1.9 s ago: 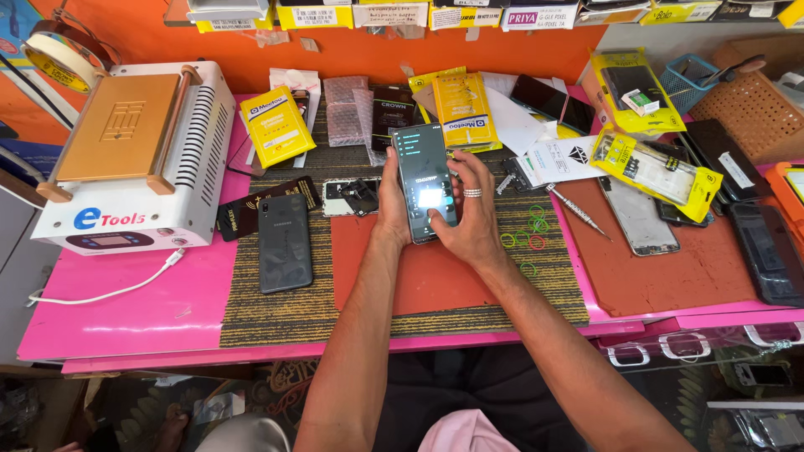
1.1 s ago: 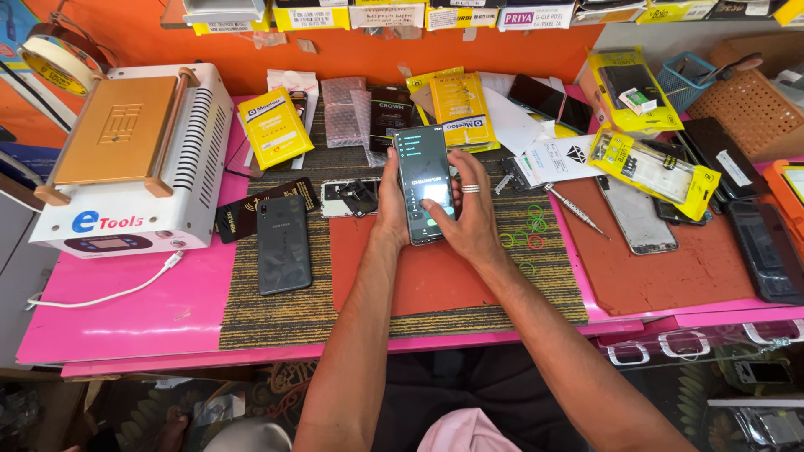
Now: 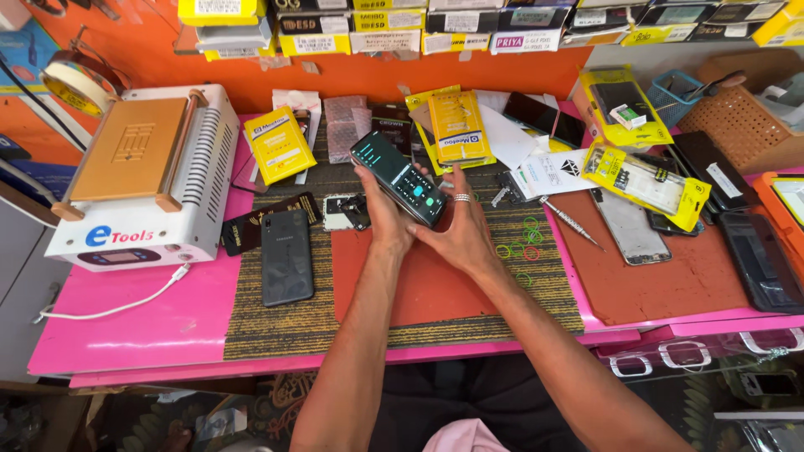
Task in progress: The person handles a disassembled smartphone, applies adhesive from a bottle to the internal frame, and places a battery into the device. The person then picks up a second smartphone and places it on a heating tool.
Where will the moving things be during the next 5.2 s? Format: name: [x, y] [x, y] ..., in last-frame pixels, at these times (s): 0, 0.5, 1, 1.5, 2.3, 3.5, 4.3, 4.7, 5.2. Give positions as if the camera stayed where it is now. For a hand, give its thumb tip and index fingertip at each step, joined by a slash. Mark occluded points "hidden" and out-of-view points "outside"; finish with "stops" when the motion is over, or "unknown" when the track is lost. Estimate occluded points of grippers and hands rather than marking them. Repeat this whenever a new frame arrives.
smartphone with lit screen: [398, 177] [403, 172] [389, 186] [363, 199] outside hidden hidden hidden hidden
left hand: [355, 171]/[405, 160] [360, 168]/[409, 161] [395, 212]/[379, 169] [377, 228]/[345, 176] outside unknown
right hand: [411, 230]/[460, 163] [420, 222]/[453, 145] [424, 232]/[430, 137] [411, 244]/[408, 139] [458, 190]/[463, 178] [463, 190]/[463, 174] [461, 191]/[463, 173] [461, 190]/[463, 173] [465, 195]/[465, 175]

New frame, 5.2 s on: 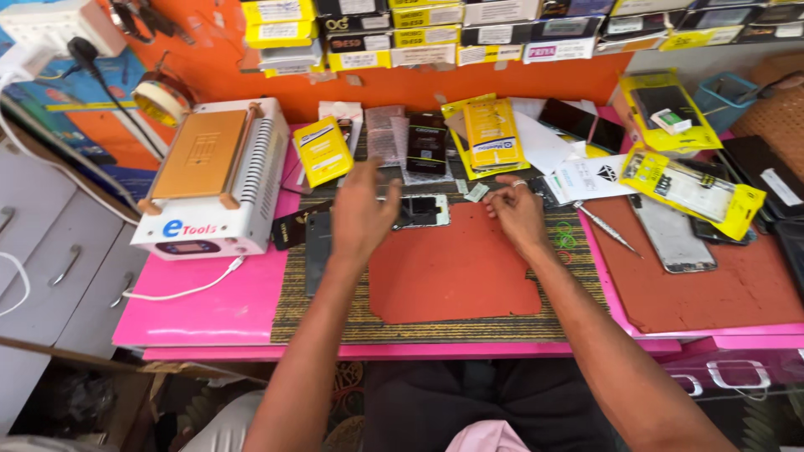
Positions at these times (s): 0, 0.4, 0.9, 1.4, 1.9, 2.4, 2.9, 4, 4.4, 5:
black Crown screen package: [427, 144] [431, 138] [423, 136] [421, 139] [414, 140] [416, 142] [416, 132] [384, 133] stops
yellow-orange screen protector packet: [491, 133] [491, 133] [491, 133] [491, 133] [491, 133] [491, 133] [491, 133] [492, 124] [468, 114] [433, 107]
left hand: [396, 182]/[379, 159] [456, 168]/[412, 135] [430, 149]/[388, 128] [403, 157]/[425, 156] [436, 167]/[409, 143] [452, 174]/[414, 133] [433, 160]/[398, 121] [516, 161]/[474, 116] [470, 96]/[472, 107] [457, 125]/[427, 125]

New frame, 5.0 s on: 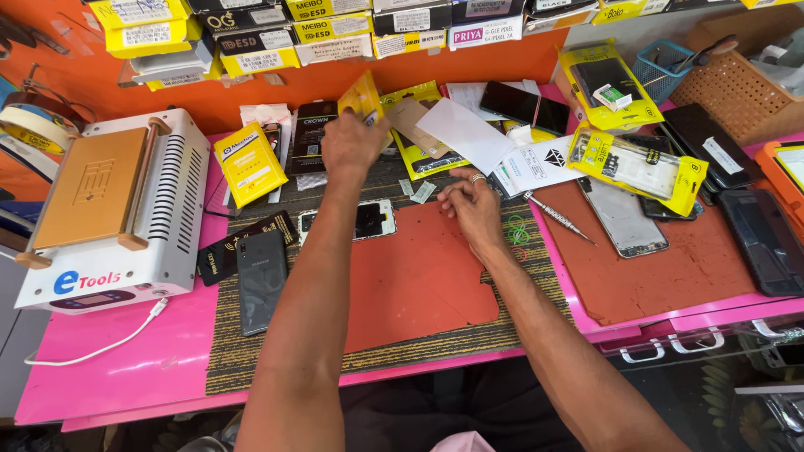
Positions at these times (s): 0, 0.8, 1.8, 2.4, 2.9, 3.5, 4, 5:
yellow-orange screen protector packet: [361, 103] [366, 124] [370, 135] stops
white disassembled phone: [357, 221] [357, 221] [356, 232] [382, 232] [259, 315] [164, 376] [140, 374] [140, 374]
dark grey smartphone: [261, 281] [261, 281] [261, 281] [261, 281] [261, 281] [261, 281] [261, 281] [168, 199]
left hand: [387, 121]/[357, 123] [388, 149]/[369, 144] [342, 240]/[351, 180] [372, 245]/[376, 171] [273, 319]/[263, 225] [188, 388]/[171, 300] [259, 307]/[211, 270] [202, 226]/[106, 181]

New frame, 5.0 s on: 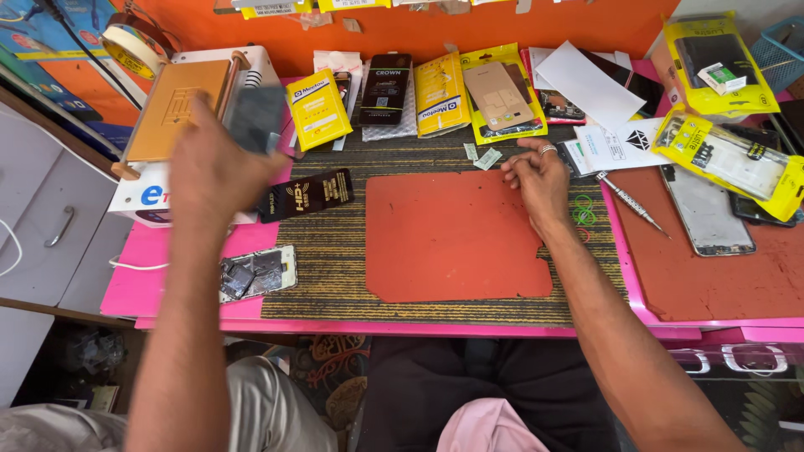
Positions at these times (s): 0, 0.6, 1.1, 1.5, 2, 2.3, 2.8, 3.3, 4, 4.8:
dark grey smartphone: [255, 126] [187, 111] [181, 115] stops
yellow screen protector packet: [318, 109] [318, 109] [323, 92] [314, 78] [317, 96] [300, 73] [313, 85] [315, 109] stops
left hand: [281, 158]/[202, 101] [211, 121]/[147, 90] [354, 115]/[288, 84] [329, 106]/[285, 83] [329, 135]/[278, 87] [319, 103]/[271, 83] [327, 109]/[280, 90] [452, 164]/[447, 156] [445, 166]/[442, 167] [446, 165]/[441, 165]

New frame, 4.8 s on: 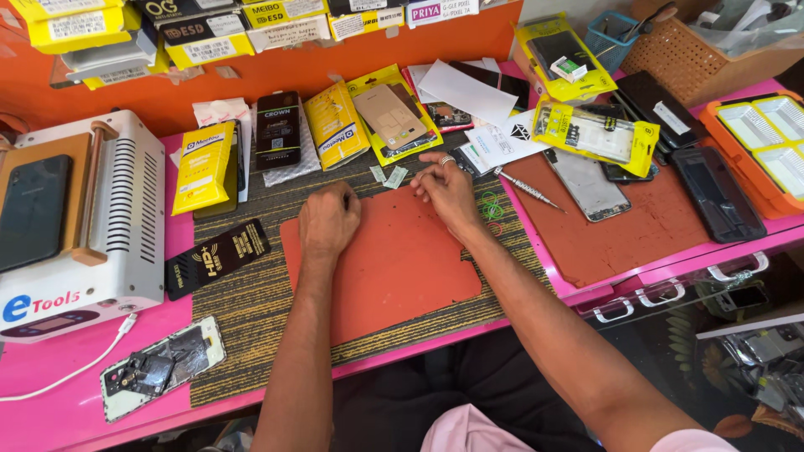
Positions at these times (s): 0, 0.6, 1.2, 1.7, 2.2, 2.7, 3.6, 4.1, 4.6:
opened phone with white-green battery: [471, 159] [471, 159] [471, 159] [472, 156] [471, 123] [396, 208] [391, 246] stops
white packet with diamond logo: [506, 141] [506, 141] [506, 141] [521, 123] [518, 146] [509, 150] stops
left hand: [353, 195]/[349, 196] [351, 194]/[349, 196] [351, 194]/[348, 196] [352, 194]/[349, 194] [352, 192]/[350, 193] [353, 200]/[357, 198] [356, 223]/[356, 219] [365, 224]/[356, 221] [368, 226]/[356, 222]
right hand: [426, 179]/[421, 159] [426, 178]/[421, 159] [425, 177]/[420, 158] [487, 166]/[452, 149] [479, 120]/[470, 108] [437, 205]/[447, 183] [387, 223]/[383, 226] [387, 245]/[382, 237] [427, 258]/[416, 213]

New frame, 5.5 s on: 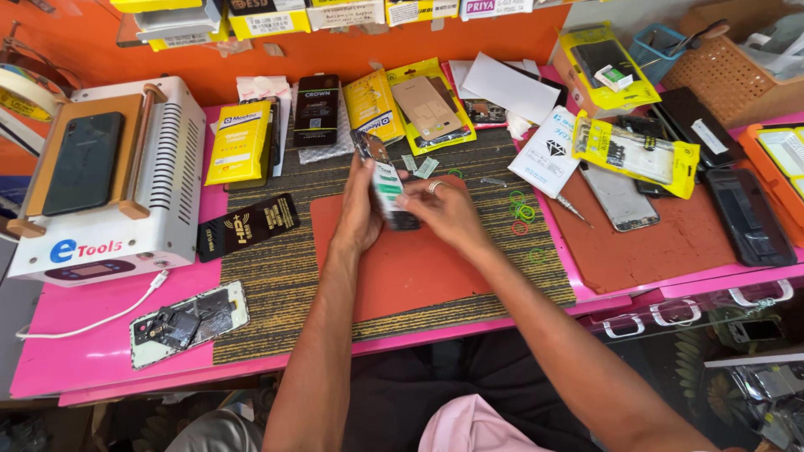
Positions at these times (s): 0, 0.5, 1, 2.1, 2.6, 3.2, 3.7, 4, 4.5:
left hand: [366, 161]/[374, 144] [361, 154]/[385, 149] [367, 162]/[377, 147] [395, 191]/[397, 165] [397, 188]/[397, 162] [399, 187]/[394, 169] [391, 188]/[391, 164] [383, 199]/[395, 164] [381, 208]/[399, 163]
right hand: [402, 200]/[401, 195] [400, 225]/[398, 213] [403, 202]/[400, 196] [478, 326]/[473, 319] [489, 254]/[488, 241] [411, 209]/[415, 198] [276, 215]/[267, 196] [282, 236]/[273, 210] [279, 228]/[269, 208]

